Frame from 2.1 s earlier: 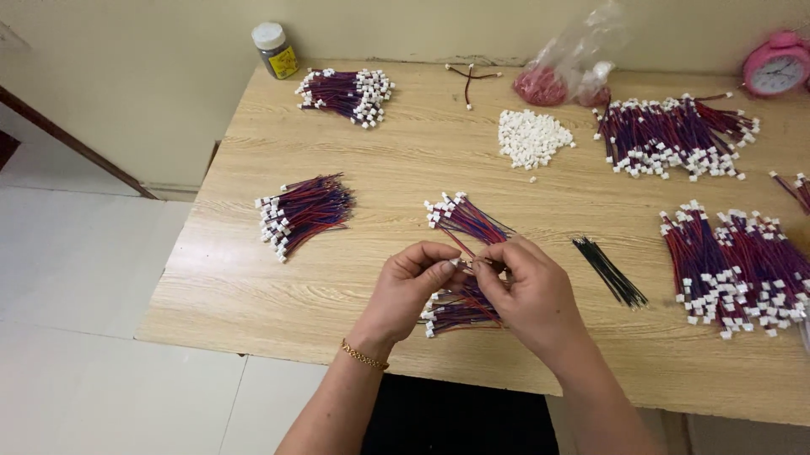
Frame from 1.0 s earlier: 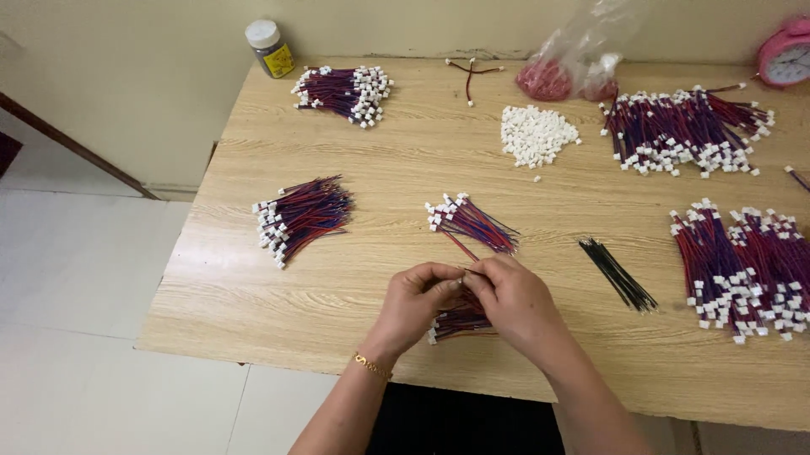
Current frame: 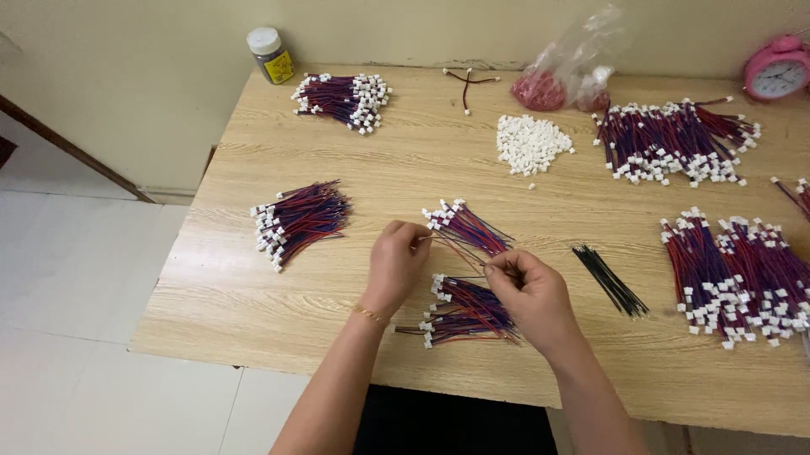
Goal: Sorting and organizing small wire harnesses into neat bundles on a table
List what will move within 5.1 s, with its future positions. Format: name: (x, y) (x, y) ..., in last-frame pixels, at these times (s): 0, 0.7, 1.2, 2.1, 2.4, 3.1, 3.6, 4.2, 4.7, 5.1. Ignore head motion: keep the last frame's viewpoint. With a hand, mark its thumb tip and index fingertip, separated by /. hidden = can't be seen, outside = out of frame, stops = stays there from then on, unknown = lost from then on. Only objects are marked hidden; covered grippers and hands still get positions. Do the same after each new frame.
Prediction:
few loose black wires: (504, 269) (493, 282) (492, 281) (491, 265) (490, 261) (491, 276) (494, 283) (492, 283) hidden hidden
wire harness with white connector: (449, 244) (465, 278) (467, 279) (465, 279) hidden hidden hidden hidden hidden hidden
wire harness with white connector: hidden (457, 251) (457, 251) (455, 249) (456, 250) (467, 270) (467, 274) (469, 276) (476, 277) (476, 276)
left hand: (428, 242)/(430, 235) (453, 281)/(457, 269) (454, 282)/(458, 271) (432, 235)/(426, 222) (431, 234)/(423, 226) (452, 266)/(459, 258) (452, 273)/(459, 265) (457, 273)/(464, 266) (462, 272)/(469, 267) (467, 274)/(474, 268)
right hand: (489, 272)/(488, 266) (475, 278)/(473, 276) (477, 277)/(478, 278) (474, 271)/(468, 267) (486, 265)/(490, 265) (481, 273)/(479, 270) (479, 280)/(480, 277) stops

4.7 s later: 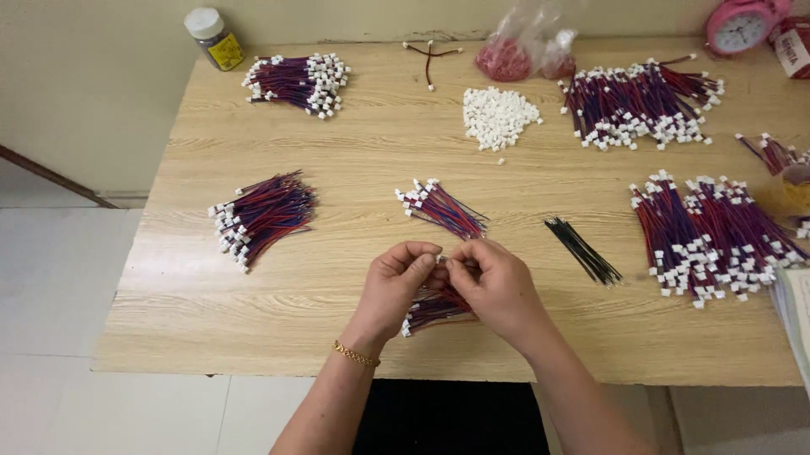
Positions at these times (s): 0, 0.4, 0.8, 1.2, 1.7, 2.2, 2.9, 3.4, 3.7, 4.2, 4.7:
bundle of black wires: (582, 250) (582, 250) (562, 232) (561, 231) (594, 206) (560, 221) (506, 246) (481, 229) (458, 247) (461, 263) (460, 265)
wire harness with white connector: hidden hidden hidden hidden hidden hidden (440, 217) (423, 212) (437, 243) (436, 261) (435, 263)
left hand: (432, 257)/(439, 251) (437, 258)/(444, 251) (430, 259)/(435, 253) (423, 265)/(428, 260) (416, 260)/(419, 249) (471, 243)/(482, 219) (421, 210)/(419, 201) (406, 213)/(405, 205) (431, 245)/(430, 233) (427, 257)/(433, 256) (425, 263)/(428, 252)
right hand: (449, 265)/(453, 264) (451, 264)/(455, 263) (542, 238)/(559, 226) (561, 233)/(572, 240) (592, 210)/(590, 211) (474, 270)/(461, 269) (497, 249)/(489, 244) (471, 227)/(466, 240) (451, 243)/(443, 244) (446, 266)/(440, 256) (445, 265)/(445, 257)

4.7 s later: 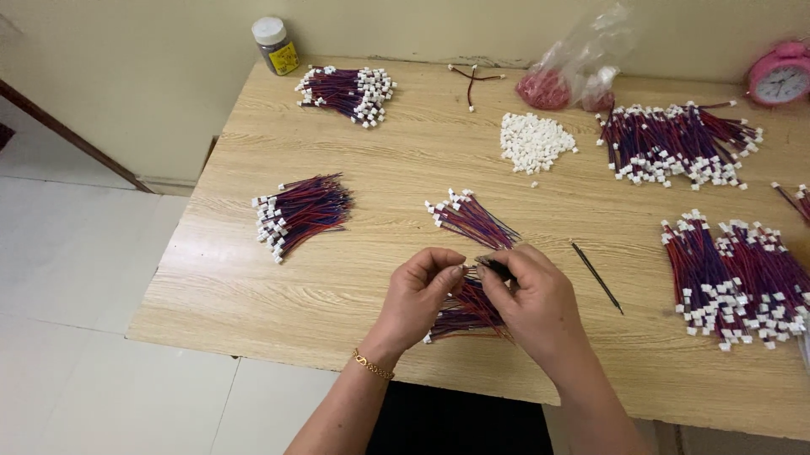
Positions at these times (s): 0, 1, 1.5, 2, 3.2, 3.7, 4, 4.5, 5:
bundle of black wires: (500, 270) (495, 272) (488, 271) (567, 224) (491, 267) (502, 267) (498, 268) (494, 270) (537, 236)
left hand: (458, 269)/(461, 259) (453, 272)/(459, 266) (456, 272)/(460, 266) (442, 256)/(441, 251) (461, 262)/(462, 256) (458, 268)/(461, 259) (455, 268)/(460, 261) (460, 272)/(464, 263) (451, 257)/(455, 250)
right hand: (481, 271)/(481, 264) (476, 270)/(479, 268) (469, 271)/(472, 270) (554, 225)/(542, 232) (481, 267)/(475, 261) (481, 266)/(481, 263) (479, 271)/(480, 267) (475, 271)/(482, 267) (527, 225)/(509, 242)

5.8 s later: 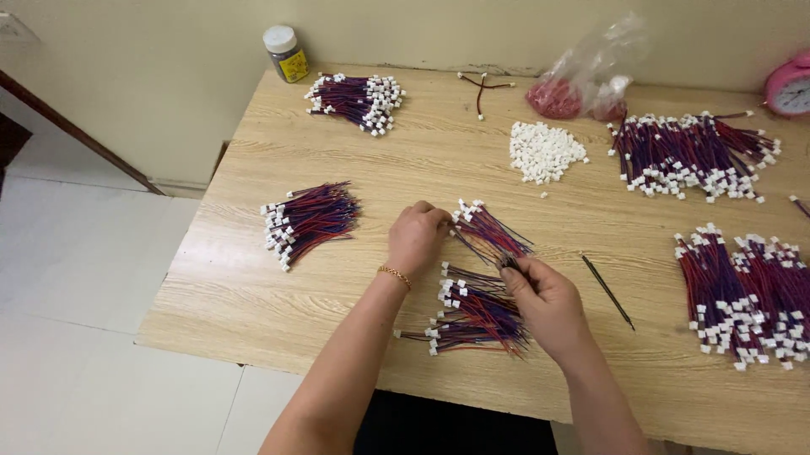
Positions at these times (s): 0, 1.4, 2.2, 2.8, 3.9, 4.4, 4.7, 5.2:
bundle of black wires: (515, 267) (515, 289) (508, 292) (507, 292) (525, 268) (509, 283) (501, 283) (509, 294)
wire harness with white connector: (473, 244) (484, 286) (479, 288) (479, 289) (482, 278) hidden hidden hidden
wire harness with white connector: hidden hidden hidden hidden (479, 245) (481, 277) (483, 286) (475, 293)
left hand: (446, 228)/(449, 221) (473, 285)/(479, 279) (466, 287)/(471, 279) (467, 289)/(472, 279) (453, 242)/(455, 232) (471, 277)/(471, 263) (475, 285)/(475, 278) (461, 287)/(468, 281)
right hand: (509, 270)/(502, 272) (495, 286)/(491, 283) (494, 293)/(494, 288) (491, 289)/(492, 288) (521, 271)/(515, 273) (497, 284)/(487, 275) (495, 289)/(486, 290) (491, 293)/(491, 288)

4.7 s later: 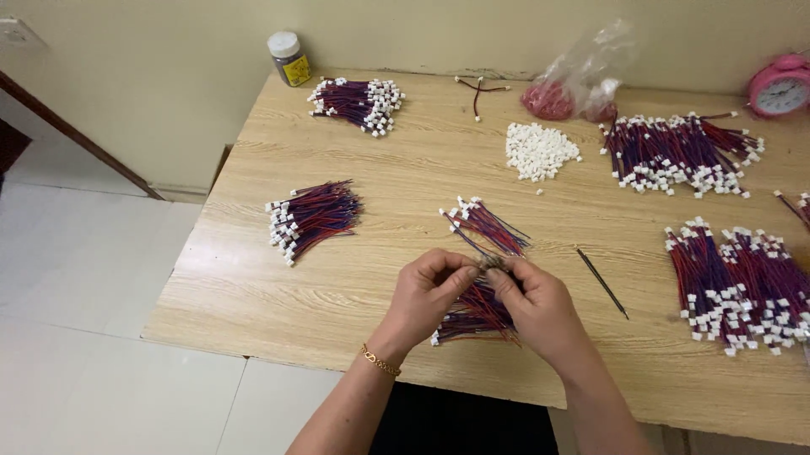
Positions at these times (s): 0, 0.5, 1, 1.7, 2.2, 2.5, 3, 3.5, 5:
bundle of black wires: (499, 267) (506, 275) (495, 279) (496, 274) (492, 278) (489, 277) (488, 273) (540, 232) (493, 270)
left hand: (474, 269)/(473, 263) (459, 274)/(466, 268) (465, 281)/(468, 271) (470, 280)/(472, 273) (469, 288)/(473, 279) (465, 283)/(467, 272) (469, 278)/(469, 275) (459, 271)/(462, 266) (429, 234)/(432, 222)
right hand: (492, 273)/(484, 274) (489, 275)/(489, 271) (482, 279)/(482, 275) (482, 279)/(492, 280) (478, 279)/(485, 279) (474, 278)/(478, 278) (478, 275)/(478, 275) (529, 233)/(519, 254) (494, 273)/(487, 279)

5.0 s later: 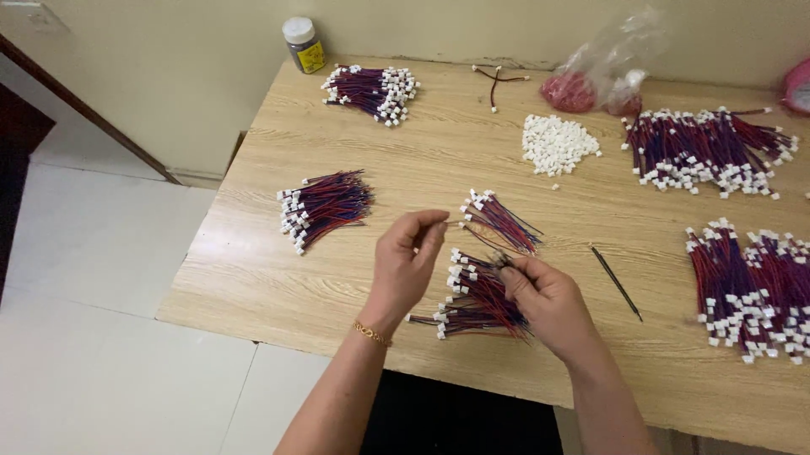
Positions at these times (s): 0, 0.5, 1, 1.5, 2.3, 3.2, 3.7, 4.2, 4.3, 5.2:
bundle of black wires: (505, 264) (505, 274) (500, 264) (508, 257) (506, 258) (569, 229) (518, 246) (513, 245) (514, 247) (517, 262)
wire harness with white connector: (445, 224) (456, 232) (484, 266) (477, 259) (478, 260) (493, 258) hidden hidden hidden hidden
wire harness with white connector: hidden hidden (486, 233) (486, 233) (486, 233) (486, 233) (485, 234) (476, 217) (477, 222) (489, 260)
left hand: (441, 225)/(445, 213) (445, 229)/(450, 218) (475, 268)/(480, 264) (463, 262)/(465, 254) (466, 261)/(472, 254) (454, 238)/(457, 233) (470, 232)/(470, 223) (462, 219)/(462, 216) (460, 225)/(461, 220) (481, 257)/(482, 256)
right hand: (507, 268)/(498, 273) (497, 276)/(489, 279) (493, 269)/(483, 274) (493, 259)/(491, 249) (487, 259)/(488, 257) (554, 222)/(539, 235) (506, 253)/(521, 254) (508, 252)/(505, 250) (506, 248)/(498, 249) (498, 263)/(499, 258)

